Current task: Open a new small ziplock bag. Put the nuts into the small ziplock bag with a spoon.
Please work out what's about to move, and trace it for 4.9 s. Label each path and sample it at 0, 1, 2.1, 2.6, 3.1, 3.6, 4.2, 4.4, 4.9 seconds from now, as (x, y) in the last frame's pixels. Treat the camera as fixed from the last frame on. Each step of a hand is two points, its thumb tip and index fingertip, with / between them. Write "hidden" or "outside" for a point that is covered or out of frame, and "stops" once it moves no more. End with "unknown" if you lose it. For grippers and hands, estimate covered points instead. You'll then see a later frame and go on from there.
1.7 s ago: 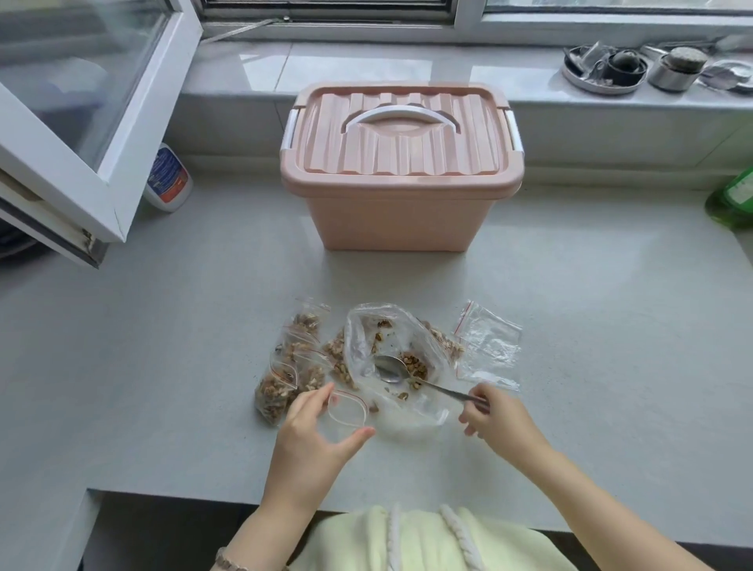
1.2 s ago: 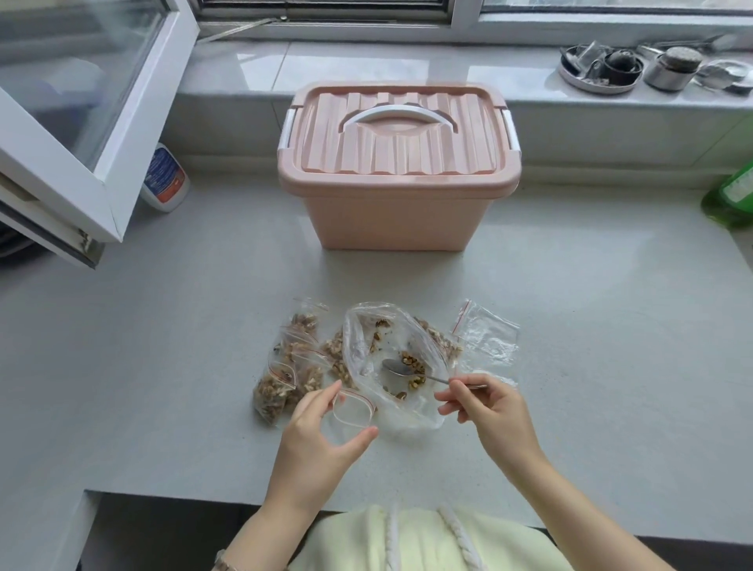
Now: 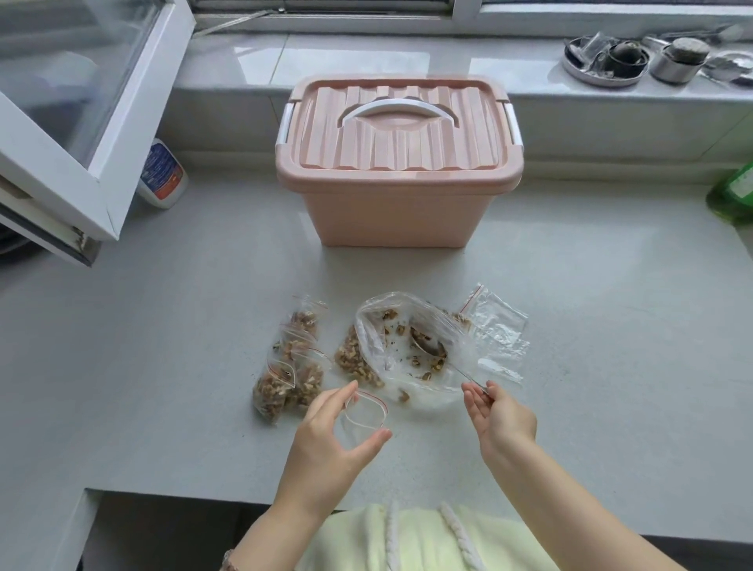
metal spoon: (453, 366) (450, 357) (422, 383) (436, 339) (415, 357) (442, 379) (448, 367) (429, 375) (448, 347)
large clear plastic bag of nuts: (408, 351) (410, 343) (391, 355) stops
small ziplock bag: (364, 413) (365, 392) (374, 402) (364, 399) (365, 401) (362, 403) (376, 401) (378, 401) (371, 406)
left hand: (387, 430)/(361, 375) (390, 401)/(363, 355) (397, 413)/(383, 374) (385, 405)/(368, 370) (385, 413)/(367, 374) (382, 414)/(364, 373) (401, 407)/(373, 362) (403, 409)/(374, 363) (391, 420)/(365, 372)
right hand: (481, 387)/(476, 379) (513, 352)/(489, 362) (447, 368)/(435, 385) (466, 349)/(452, 345) (448, 358)/(433, 358) (484, 370)/(468, 381) (495, 323)/(479, 353) (452, 341)/(441, 370) (488, 344)/(475, 350)

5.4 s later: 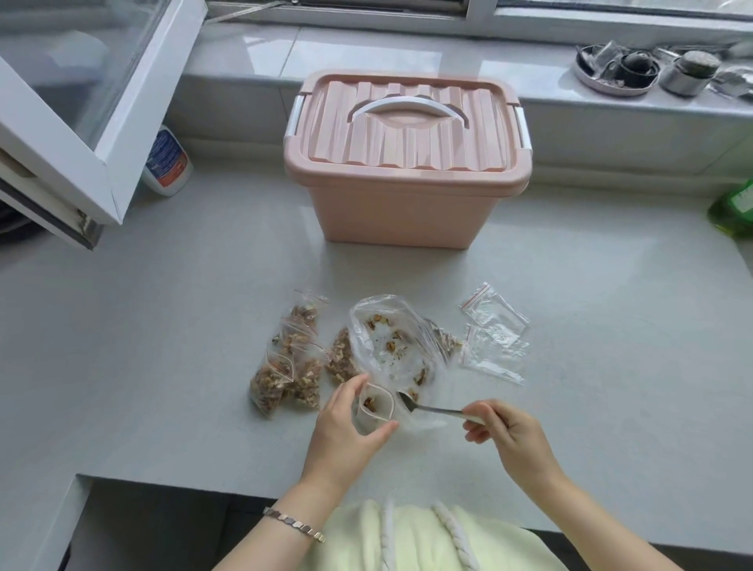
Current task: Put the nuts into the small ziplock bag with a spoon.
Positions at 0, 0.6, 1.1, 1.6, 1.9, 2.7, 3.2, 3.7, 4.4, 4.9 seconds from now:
metal spoon: (442, 411) (456, 392) (458, 377) (445, 360) (432, 356) (433, 385) (468, 376) (433, 386) (417, 354) (411, 388)
right hand: (476, 408)/(463, 418) (506, 380)/(485, 396) (511, 330)/(495, 365) (480, 347)/(469, 367) (464, 362)/(453, 361) (466, 378)/(450, 386) (523, 344)/(501, 370) (464, 368)/(453, 390) (443, 364)/(431, 367) (438, 378)/(420, 390)

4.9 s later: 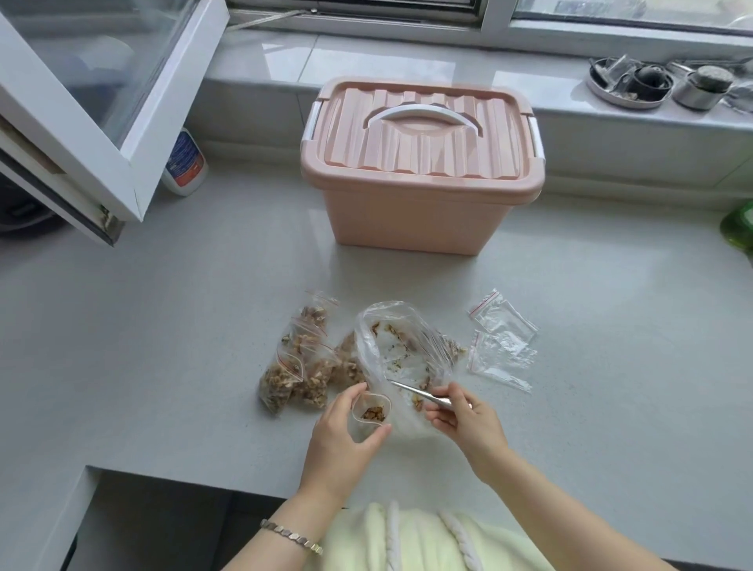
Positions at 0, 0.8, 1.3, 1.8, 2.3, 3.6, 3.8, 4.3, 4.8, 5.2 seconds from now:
metal spoon: (419, 392) (464, 382) (452, 369) (414, 344) (411, 385) (431, 391) (458, 364) (428, 394) (447, 387) (466, 383)
left hand: (389, 425)/(369, 382) (404, 415)/(381, 370) (399, 418)/(378, 375) (388, 421)/(371, 379) (389, 420)/(370, 378) (400, 420)/(384, 378) (391, 425)/(376, 382) (389, 424)/(373, 382) (391, 425)/(374, 382) (397, 420)/(379, 375)
right hand: (446, 383)/(428, 394) (510, 343)/(498, 377) (504, 351)/(482, 373) (435, 357)/(423, 352) (433, 378)/(419, 385) (457, 372)/(460, 396) (504, 337)/(493, 369) (455, 388)/(442, 399) (497, 374)/(478, 391) (526, 344)/(507, 376)

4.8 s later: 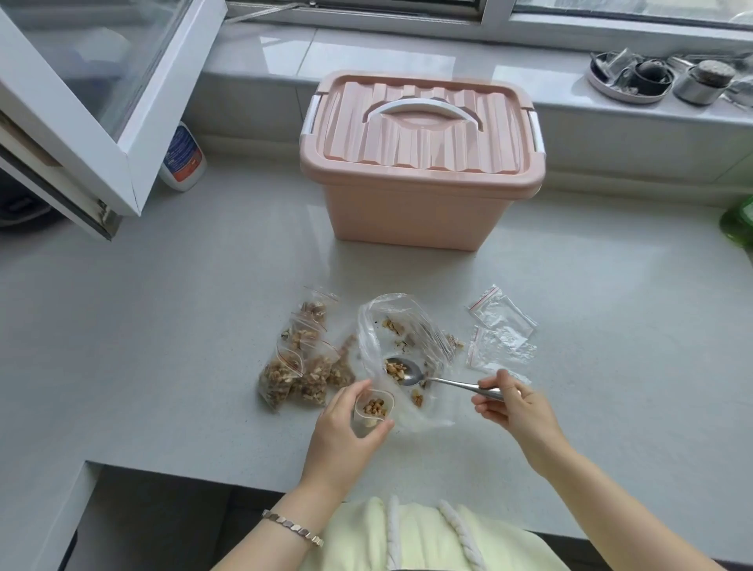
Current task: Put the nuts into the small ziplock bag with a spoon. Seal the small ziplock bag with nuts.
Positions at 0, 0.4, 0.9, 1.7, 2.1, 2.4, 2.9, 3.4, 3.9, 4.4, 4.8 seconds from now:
metal spoon: (447, 381) (468, 379) (438, 393) (449, 375) (520, 357) (554, 306) (492, 241) (507, 269) (463, 263) (463, 285) (485, 259)
large clear plastic bag of nuts: (402, 356) (402, 356) (402, 356) (402, 356) (411, 362) (435, 355) (433, 353) (439, 345) (411, 359) (406, 344) (418, 343)
small ziplock bag: (373, 407) (378, 406) (372, 406) (310, 377) (297, 383) stops
left hand: (391, 420)/(374, 377) (397, 415)/(379, 370) (393, 413)/(375, 374) (337, 374)/(291, 345) (376, 354)/(370, 352) (403, 333)/(410, 334) (382, 338)/(385, 322) (404, 310)/(404, 319) (424, 338)/(418, 330) (390, 313)/(402, 314) (407, 311)/(413, 306)
right hand: (496, 369)/(477, 386) (526, 338)/(507, 370) (460, 374)/(466, 390) (486, 384)/(474, 372) (530, 384)/(521, 376) (504, 365)/(507, 359) (458, 314)/(472, 301) (454, 336)/(491, 329) (414, 334)/(438, 322) (438, 332)/(467, 330) (425, 310)/(474, 308)

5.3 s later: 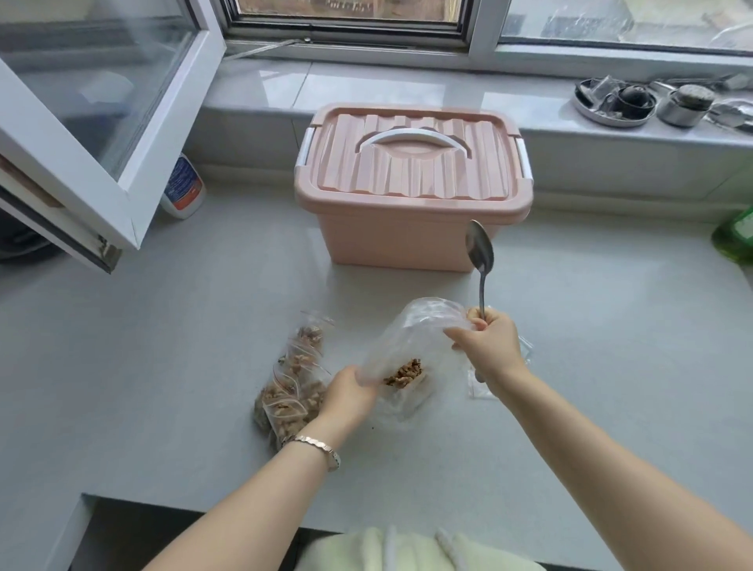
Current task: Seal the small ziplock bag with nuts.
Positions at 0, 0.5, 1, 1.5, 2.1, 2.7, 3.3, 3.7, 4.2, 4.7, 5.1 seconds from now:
metal spoon: (481, 294) (474, 314) (494, 347) (458, 408) (444, 449) stops
large clear plastic bag of nuts: (412, 363) (400, 349) (402, 348) (411, 378) (402, 385) (401, 377) stops
small ziplock bag: (481, 384) (481, 384) (481, 384) (481, 384) (511, 365) (498, 385) (475, 416) (505, 427) (509, 442) (505, 451) (501, 455)
left hand: (378, 377)/(379, 384) (361, 350)/(346, 316) (386, 366)/(363, 335) (380, 395)/(378, 345) (376, 388)/(370, 348) (429, 402)/(444, 403) (425, 411)/(430, 424) (438, 422)/(436, 432) (439, 425)/(434, 432) (439, 422)/(434, 437) (424, 413)/(437, 426)
right hand: (451, 330)/(483, 326) (447, 348)/(454, 347) (491, 379)/(498, 396) (466, 425)/(467, 417) (488, 387)/(488, 395) (450, 415)/(448, 419) (415, 437)/(411, 421) (424, 438)/(419, 429) (426, 446)/(418, 434) (426, 440)/(418, 437) (414, 438)/(421, 455)

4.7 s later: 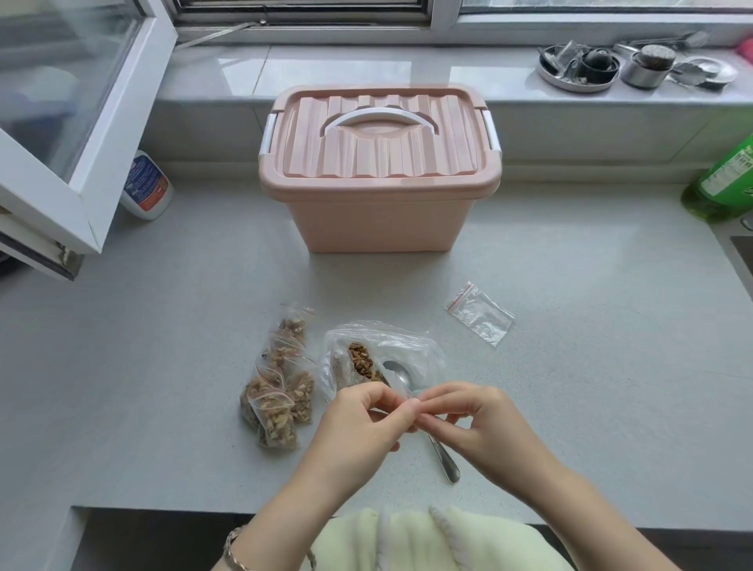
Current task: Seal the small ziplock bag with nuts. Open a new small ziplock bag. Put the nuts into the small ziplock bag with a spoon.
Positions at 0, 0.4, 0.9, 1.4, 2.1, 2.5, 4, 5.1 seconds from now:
metal spoon: (424, 429) (424, 429) (424, 429) (424, 429) (424, 429) (424, 429) (408, 352) (436, 374)
large clear plastic bag of nuts: (381, 358) (381, 358) (381, 358) (381, 358) (381, 358) (381, 358) (381, 358) (407, 371)
small ziplock bag: (407, 400) (404, 401) (413, 397) (414, 416) (393, 410) (392, 415) (346, 406) (346, 392)
left hand: (419, 398)/(416, 413) (404, 391)/(417, 402) (411, 395)/(423, 414) (391, 402)/(377, 417) (431, 426)/(405, 362) (417, 419)/(393, 371) (379, 415)/(357, 374) (372, 406)/(360, 380)
right hand: (407, 417)/(398, 415) (396, 416)/(401, 431) (424, 401)/(408, 409) (434, 412)/(447, 417) (412, 413)/(397, 414) (411, 405)/(385, 402) (419, 348)/(419, 364) (460, 360)/(445, 374)

